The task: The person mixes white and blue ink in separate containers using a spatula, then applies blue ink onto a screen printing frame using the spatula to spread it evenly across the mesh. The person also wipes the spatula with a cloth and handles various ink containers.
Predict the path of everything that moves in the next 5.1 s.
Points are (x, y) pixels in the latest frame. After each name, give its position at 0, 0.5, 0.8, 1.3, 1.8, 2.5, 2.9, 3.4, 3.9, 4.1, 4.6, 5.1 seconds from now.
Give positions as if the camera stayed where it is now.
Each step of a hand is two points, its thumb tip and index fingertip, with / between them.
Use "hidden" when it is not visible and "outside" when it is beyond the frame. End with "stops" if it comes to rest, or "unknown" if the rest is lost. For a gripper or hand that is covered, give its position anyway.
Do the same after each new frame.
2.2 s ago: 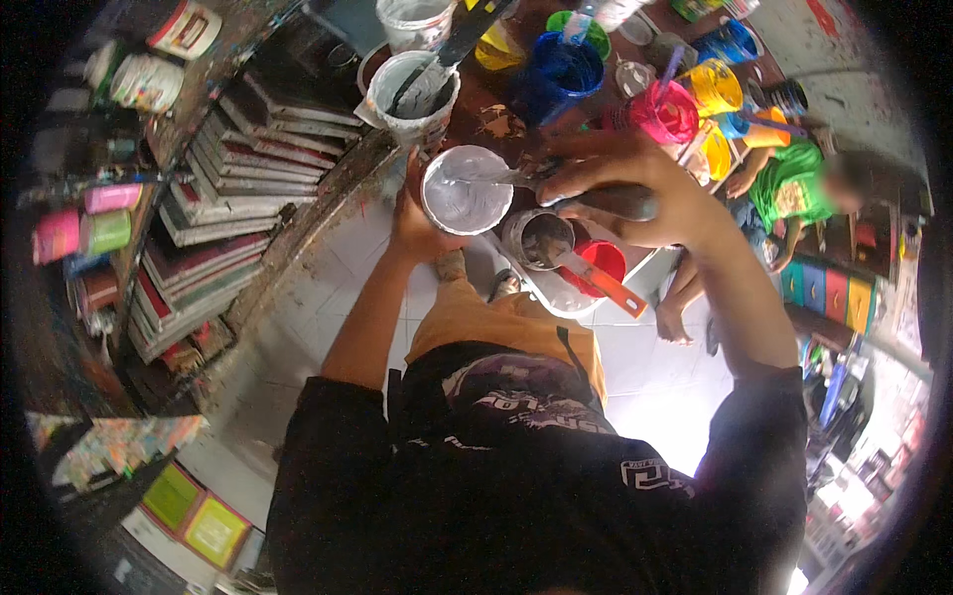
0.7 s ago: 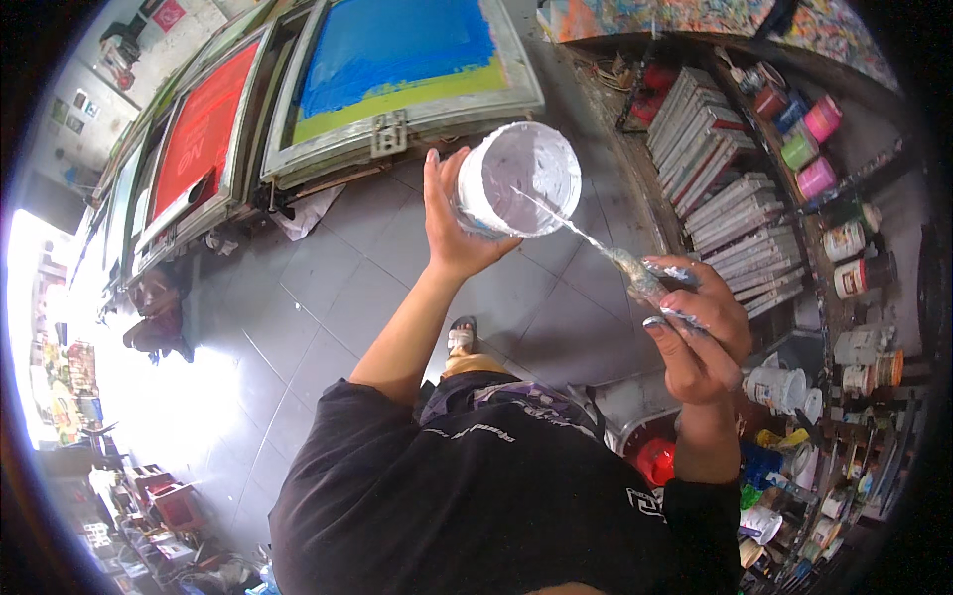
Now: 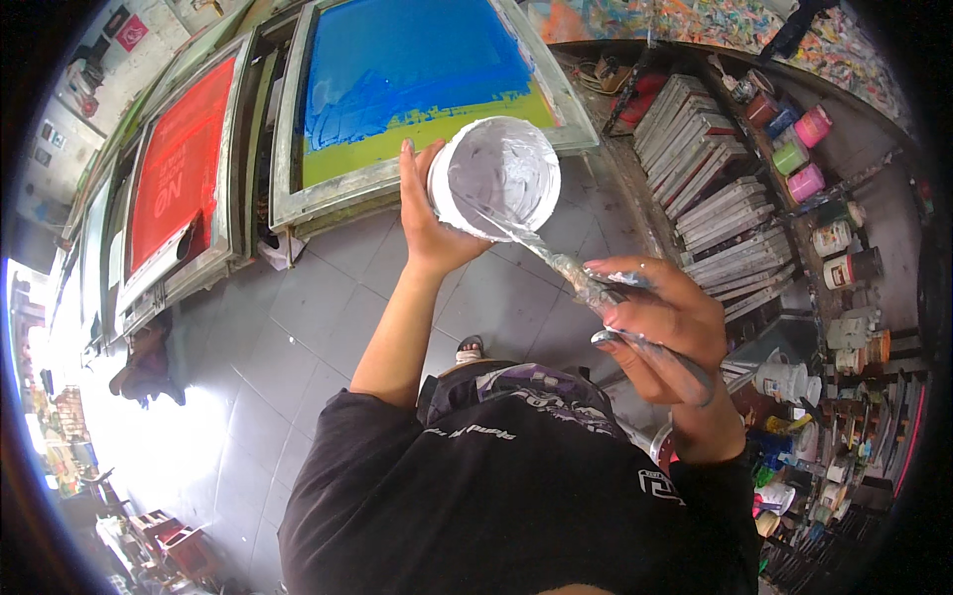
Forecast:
white ink tub: (494, 180) (474, 201) (479, 198) (480, 196) (480, 203) (481, 210) (465, 223) (467, 216) (479, 208) (477, 206) (492, 190) (495, 177)
spatula coated in white ink: (581, 280) (616, 285) (650, 221) (648, 240) (640, 209) (620, 246) (613, 271) (599, 281) (601, 262) (594, 252) (633, 237) (647, 203)
left hand: (512, 220)/(400, 145) (477, 225)/(381, 144) (479, 222)/(403, 120) (477, 222)/(411, 117) (475, 229)/(410, 123) (477, 220)/(411, 144) (456, 220)/(381, 162) (463, 221)/(376, 162) (481, 230)/(391, 148) (481, 230)/(391, 147) (483, 228)/(426, 113) (473, 221)/(434, 105)
right hand: (603, 336)/(614, 315) (652, 339)/(668, 336) (685, 274)/(698, 273) (688, 284)/(699, 285) (688, 257)/(685, 236) (657, 288)/(666, 277) (639, 298)/(652, 303) (629, 314)/(647, 305) (638, 303)/(656, 295) (631, 294)/(644, 283) (682, 314)/(683, 314) (695, 241)/(690, 216)

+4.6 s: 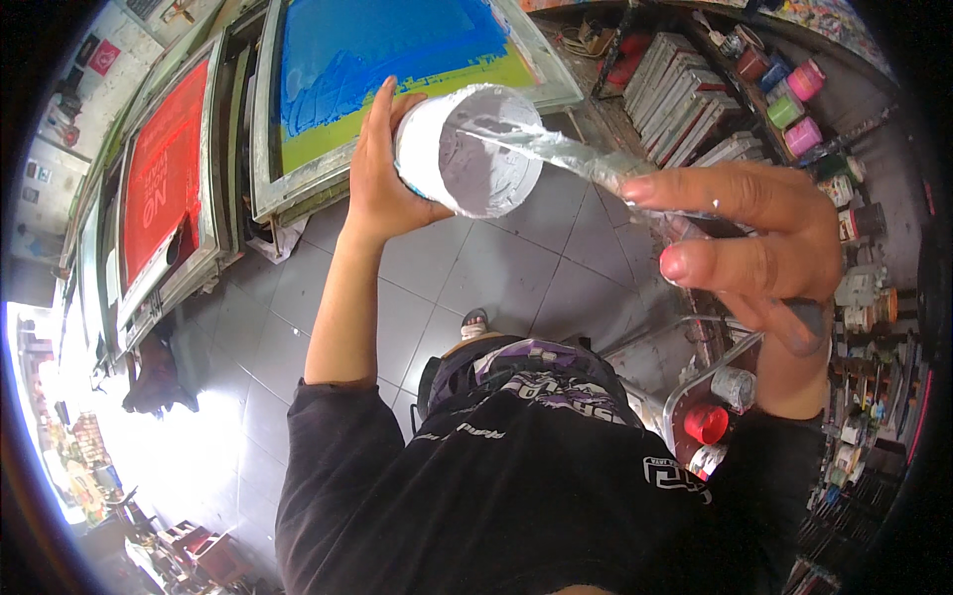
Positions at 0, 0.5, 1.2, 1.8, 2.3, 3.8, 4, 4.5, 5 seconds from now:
white ink tub: (469, 152) (472, 138) (466, 137) (461, 129) (460, 129) (443, 174) (448, 165) (452, 154) (425, 188)
spatula coated in white ink: (618, 174) (632, 142) (653, 131) (654, 146) (677, 101) (654, 138) (591, 165) (568, 79) (486, 194)
left hand: (466, 193)/(391, 80) (454, 187)/(399, 71) (460, 187)/(388, 71) (451, 184)/(385, 70) (454, 181)/(383, 68) (461, 198)/(370, 114) (468, 200)/(376, 110) (477, 206)/(378, 107) (480, 206)/(420, 99)
right hand: (684, 260)/(684, 257) (691, 182)/(682, 152) (741, 147)/(734, 93) (728, 182)/(733, 137) (722, 150)/(720, 77) (711, 161)/(714, 111) (629, 176)/(635, 149) (571, 48)/(591, 9) (447, 178)/(393, 138)

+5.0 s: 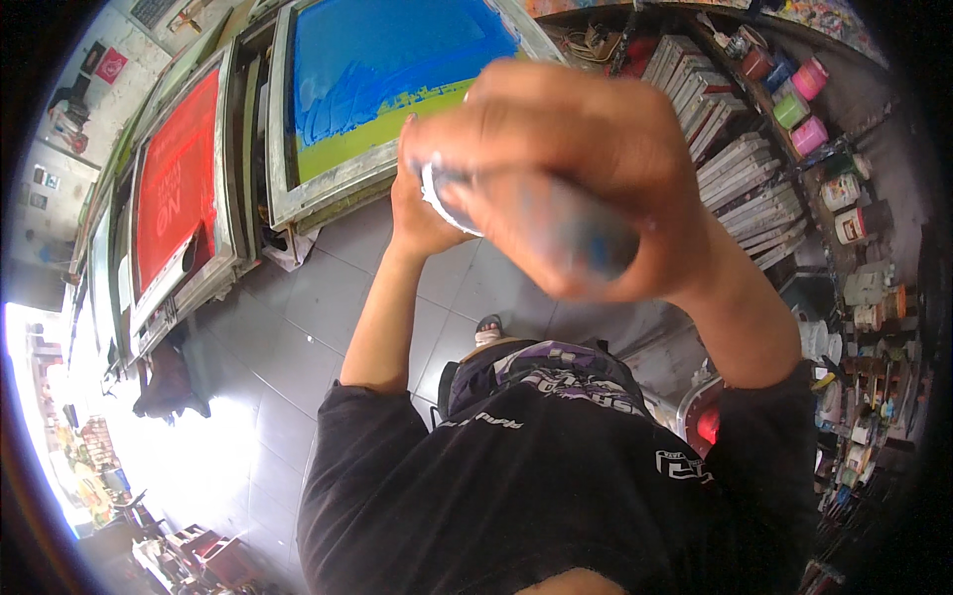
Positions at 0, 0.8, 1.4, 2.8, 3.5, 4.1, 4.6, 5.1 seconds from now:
white ink tub: (444, 196) (497, 181) (494, 188) (504, 188) (520, 194) (523, 196) (515, 177) (600, 197)
spatula coated in white ink: (514, 205) (605, 213) (608, 210) (626, 207) (690, 227) (622, 198) (631, 176) (698, 208)
left hand: (497, 214)/(438, 109) (499, 219)/(418, 120) (492, 219)/(410, 125) (499, 219)/(420, 124) (509, 212)/(444, 121) (510, 231)/(455, 122) (508, 213)/(435, 112) (556, 247)/(520, 134)
right hand: (475, 189)/(428, 152) (634, 238)/(640, 236) (635, 241)/(675, 242) (650, 249)/(650, 227) (742, 244)/(745, 181) (665, 236)/(648, 227) (660, 178)/(667, 168) (727, 205)/(725, 188)

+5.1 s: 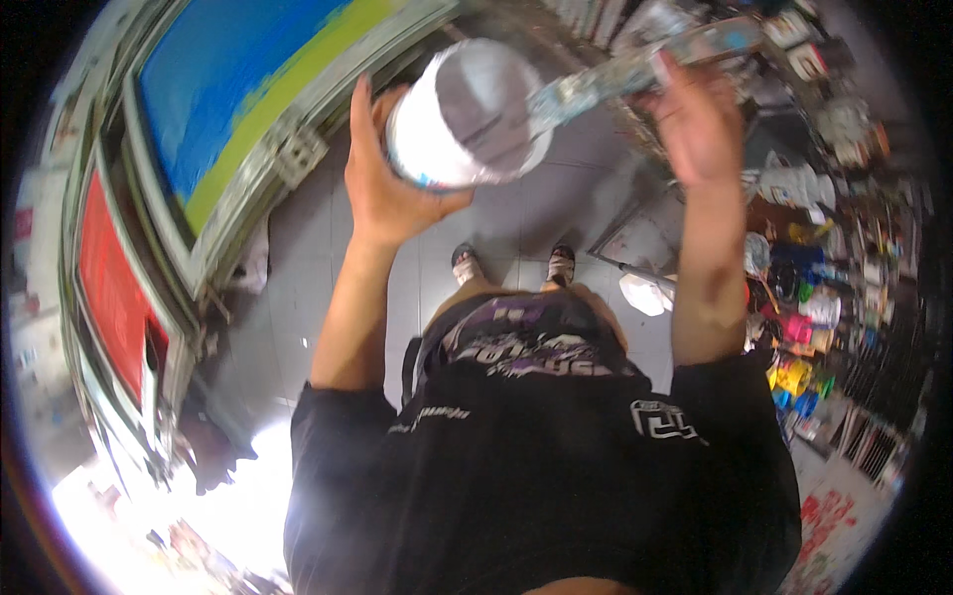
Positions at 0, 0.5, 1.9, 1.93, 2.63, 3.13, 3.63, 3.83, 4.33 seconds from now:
white ink tub: (468, 116) (650, 168) (792, 214) stops
spatula coated in white ink: (618, 77) (807, 197) (843, 237) (843, 236) (831, 236) stops
spatula coated in blue ink: hidden hidden (841, 276) (841, 276) (841, 276) (841, 276) (829, 261) (829, 261) (827, 300)
left hand: (464, 180)/(360, 79) (595, 202)/(564, 101) (757, 228)/(769, 171) (755, 227)/(769, 170) (756, 237)/(770, 186) (740, 217)/(744, 162) (670, 148)/(646, 113) (703, 169)/(683, 125) (803, 256)/(821, 230)
right hand: (659, 62)/(650, 41) (758, 187)/(749, 177) (785, 390)/(787, 386) (784, 390)/(786, 385) (776, 404)/(778, 403) (809, 380)/(812, 383) (839, 256)/(838, 258) (836, 259)/(835, 257) (826, 300)/(829, 295)

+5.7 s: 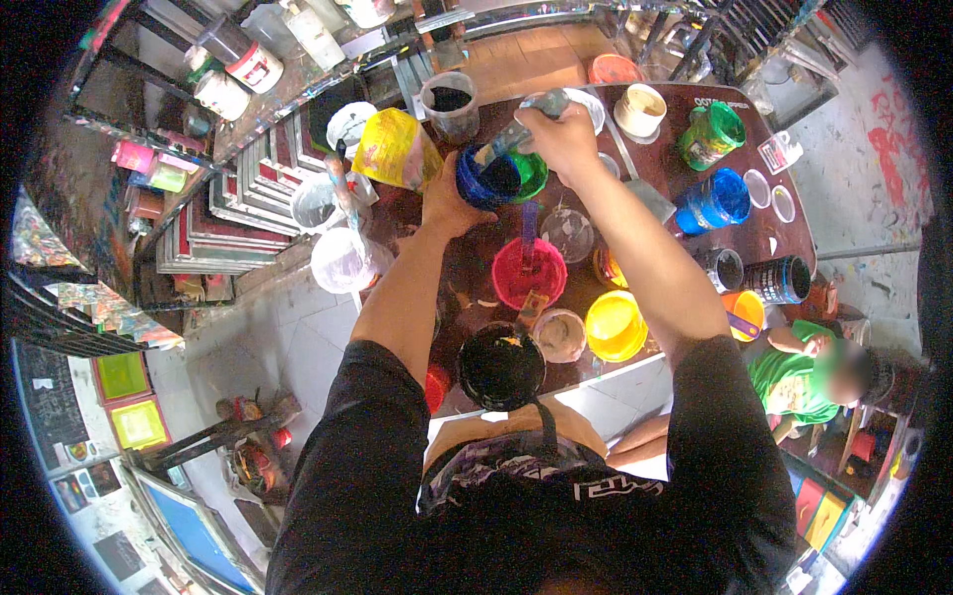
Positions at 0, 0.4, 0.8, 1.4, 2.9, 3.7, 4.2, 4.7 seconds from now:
blue ink tub: (488, 176) (486, 162) (336, 242) (240, 451) (235, 527) (243, 530) (248, 520) (249, 562)
spatula coated in blue ink: (518, 129) (591, 120) (534, 425) (269, 433) (244, 575) (241, 567) (252, 505) (236, 477)
left hand: (493, 215)/(458, 154) (501, 209)/(459, 125) (405, 279)/(292, 195) (277, 435)/(214, 439) (263, 511)/(221, 519) (270, 505)/(226, 528) (276, 503)/(232, 518) (271, 548)/(240, 554)
right hand: (516, 114)/(518, 113) (597, 117)/(590, 86) (783, 376)/(835, 212) (302, 416)/(254, 392) outside (235, 579)/(218, 566) (249, 513)/(233, 501) (234, 468)/(234, 462)

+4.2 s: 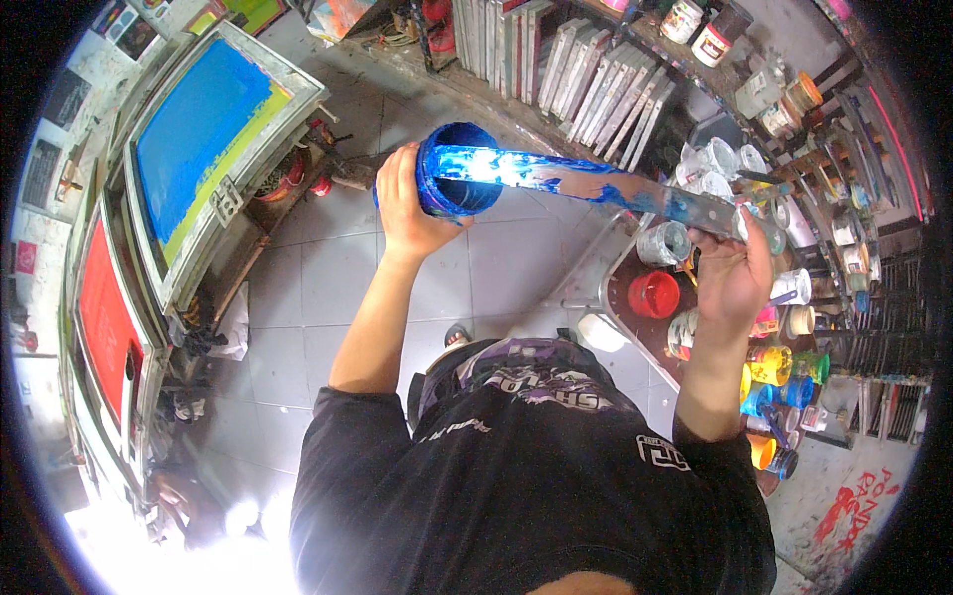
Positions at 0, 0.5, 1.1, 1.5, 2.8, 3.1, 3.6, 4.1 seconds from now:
blue ink tub: (457, 173) (348, 193) (157, 296) (118, 332) (118, 278) (122, 289) (114, 278) (115, 279)
spatula coated in blue ink: (603, 184) (494, 139) (352, 67) (273, 86) (241, 150) (238, 111) (237, 125) (237, 129)
left hand: (461, 206)/(419, 143) (378, 224)/(306, 179) (171, 314)/(131, 309) (118, 354)/(102, 356) (117, 299)/(95, 299) (120, 309)/(102, 309) (116, 295)/(94, 295) (115, 294)/(94, 295)
right hand: (755, 220)/(739, 193) (649, 158)/(632, 151) (453, 56)/(448, 55) (335, 37)/(331, 40) (274, 124)/(282, 109) (277, 99)/(275, 84) (273, 110)/(267, 98) (275, 115)/(268, 104)

